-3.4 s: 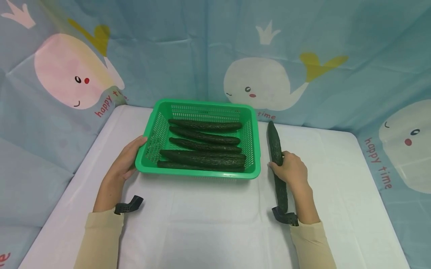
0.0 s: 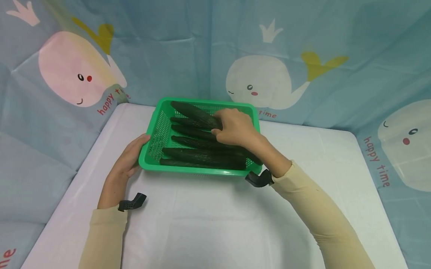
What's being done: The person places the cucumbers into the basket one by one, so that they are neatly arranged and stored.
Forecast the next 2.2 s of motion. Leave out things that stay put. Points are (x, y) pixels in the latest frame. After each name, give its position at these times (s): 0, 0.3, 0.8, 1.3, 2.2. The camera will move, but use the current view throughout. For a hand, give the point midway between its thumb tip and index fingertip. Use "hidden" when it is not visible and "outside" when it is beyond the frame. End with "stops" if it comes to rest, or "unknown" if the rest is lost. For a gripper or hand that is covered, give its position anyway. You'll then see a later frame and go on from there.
long dark green cucumber: (215, 129) (213, 130) (210, 145) stops

